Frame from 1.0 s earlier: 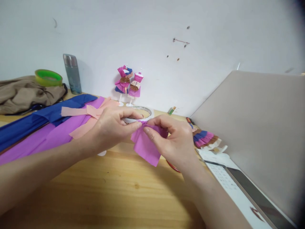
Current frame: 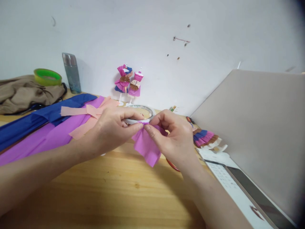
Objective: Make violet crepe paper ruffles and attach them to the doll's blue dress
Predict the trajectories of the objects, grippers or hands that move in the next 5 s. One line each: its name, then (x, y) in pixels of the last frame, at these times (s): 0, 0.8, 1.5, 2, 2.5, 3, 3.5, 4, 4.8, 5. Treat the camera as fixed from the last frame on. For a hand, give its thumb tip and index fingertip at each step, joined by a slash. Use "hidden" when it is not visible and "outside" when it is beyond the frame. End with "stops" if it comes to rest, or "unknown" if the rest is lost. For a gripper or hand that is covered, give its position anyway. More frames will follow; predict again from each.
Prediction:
white tape roll: (139, 114) (138, 117) (138, 118) (138, 118) (138, 116) (139, 120) (139, 122) (139, 120) (135, 112) (136, 112)
left hand: (140, 122)/(147, 124) (141, 123)/(140, 125) (142, 124)/(144, 126) (142, 124)/(143, 127) (141, 127)/(138, 128) (138, 126)/(136, 125) (142, 128)/(133, 134) (143, 123)/(134, 133) (138, 121)/(137, 129) (139, 120)/(139, 128)
right hand: (147, 124)/(153, 132) (149, 126)/(154, 130) (150, 127)/(150, 130) (149, 126)/(153, 130) (143, 124)/(156, 127) (143, 127)/(153, 128) (142, 127)/(151, 131) (143, 126)/(152, 130) (146, 126)/(147, 134) (147, 125)/(149, 132)

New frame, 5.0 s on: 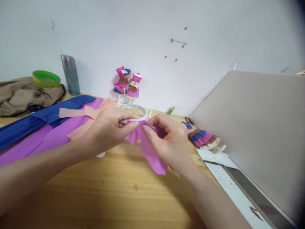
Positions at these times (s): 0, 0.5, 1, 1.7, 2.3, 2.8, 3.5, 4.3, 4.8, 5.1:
violet crepe paper ruffle: (148, 144) (146, 143) (148, 144) (146, 145) (145, 142) (144, 139) (145, 142) (142, 143) (146, 143) (146, 143)
left hand: (136, 121)/(136, 129) (136, 121)/(136, 129) (137, 120)/(135, 129) (135, 122)/(137, 129) (137, 121)/(137, 128) (138, 123)/(142, 126) (137, 125)/(136, 133) (139, 124)/(131, 132) (137, 125)/(133, 133) (138, 126)/(136, 132)

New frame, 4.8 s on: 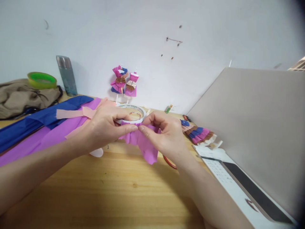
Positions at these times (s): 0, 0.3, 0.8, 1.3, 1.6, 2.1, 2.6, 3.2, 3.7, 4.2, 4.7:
violet crepe paper ruffle: (142, 141) (143, 141) (142, 143) (138, 149) (139, 150) (134, 141) (134, 141) (134, 142) (135, 142) (134, 143) (134, 141)
white tape roll: (130, 114) (130, 114) (127, 126) (127, 129) (127, 128) (128, 121) stops
left hand: (134, 124)/(130, 131) (135, 125)/(133, 130) (133, 112)/(128, 133) (136, 122)/(117, 133) (135, 126)/(118, 133) (129, 121)/(118, 128) (130, 121)/(120, 130) (130, 121)/(119, 130) (131, 121)/(119, 131) (131, 125)/(119, 133) (129, 121)/(118, 130)
right hand: (142, 126)/(144, 131) (141, 125)/(147, 131) (134, 131)/(140, 127) (130, 134)/(135, 133) (131, 132)/(132, 131) (135, 127)/(138, 124) (136, 129)/(143, 132) (136, 129)/(136, 134) (136, 127)/(139, 132) (135, 129)/(141, 133) (137, 128)/(142, 132)

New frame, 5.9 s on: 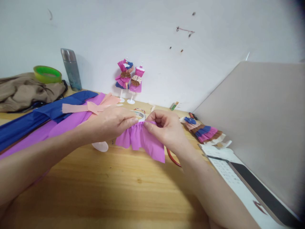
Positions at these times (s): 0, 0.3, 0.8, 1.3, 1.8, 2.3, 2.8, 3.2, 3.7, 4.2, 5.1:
violet crepe paper ruffle: (141, 138) (142, 140) (140, 137) (141, 138) (141, 139) (142, 140) (142, 147) (144, 149) (138, 140) (138, 143) (138, 142)
white tape roll: (134, 116) (133, 118) (134, 116) (133, 117) (135, 117) (135, 118) (137, 126) (135, 128) (135, 125) (136, 122) (135, 120)
left hand: (137, 118)/(123, 128) (139, 121)/(125, 130) (136, 117)/(122, 126) (135, 118)/(123, 126) (136, 119)/(124, 128) (137, 120)/(125, 129) (136, 127)/(120, 131) (140, 112)/(133, 134) (140, 125)/(121, 126) (138, 126)/(122, 127) (137, 124)/(122, 126)
right hand: (145, 124)/(149, 128) (146, 126)/(151, 128) (148, 124)/(154, 128) (147, 126)/(150, 130) (147, 126)/(151, 129) (147, 125)/(151, 129) (143, 132)/(142, 126) (144, 133)/(145, 132) (145, 126)/(144, 122) (146, 131)/(147, 134) (140, 128)/(144, 131)

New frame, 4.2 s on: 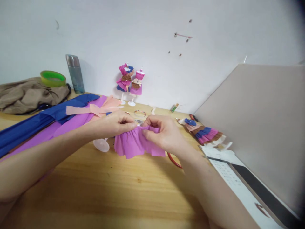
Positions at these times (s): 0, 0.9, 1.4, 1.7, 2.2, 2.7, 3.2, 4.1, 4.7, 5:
violet crepe paper ruffle: (137, 142) (138, 142) (138, 142) (137, 139) (139, 138) (136, 137) (141, 135) (140, 145) stops
white tape roll: (135, 123) (135, 121) (134, 121) (133, 118) (135, 117) (136, 116) (139, 114) (135, 117) stops
left hand: (137, 126)/(123, 127) (137, 124)/(123, 126) (137, 126)/(123, 128) (136, 125)/(123, 129) (138, 123)/(124, 129) (138, 122)/(128, 129) (135, 119)/(127, 128) (144, 136)/(125, 137) (142, 133)/(125, 136) (140, 130)/(125, 135)
right hand: (145, 131)/(146, 134) (140, 128)/(143, 131) (139, 127)/(146, 129) (135, 126)/(146, 128) (142, 126)/(148, 129) (139, 130)/(142, 134) (147, 119)/(150, 130) (149, 134)/(144, 134) stops

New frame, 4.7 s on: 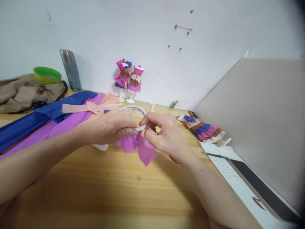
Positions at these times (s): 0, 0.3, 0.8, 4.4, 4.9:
red and yellow handled scissors: (173, 155) (173, 155) (173, 155) (161, 135) (156, 136)
left hand: (141, 132)/(123, 134) (138, 128)/(123, 133) (138, 123)/(124, 131) unknown
right hand: (148, 131)/(142, 131) (148, 131)/(142, 131) (146, 126)/(139, 120) (163, 133)/(147, 140) (151, 129)/(144, 140)

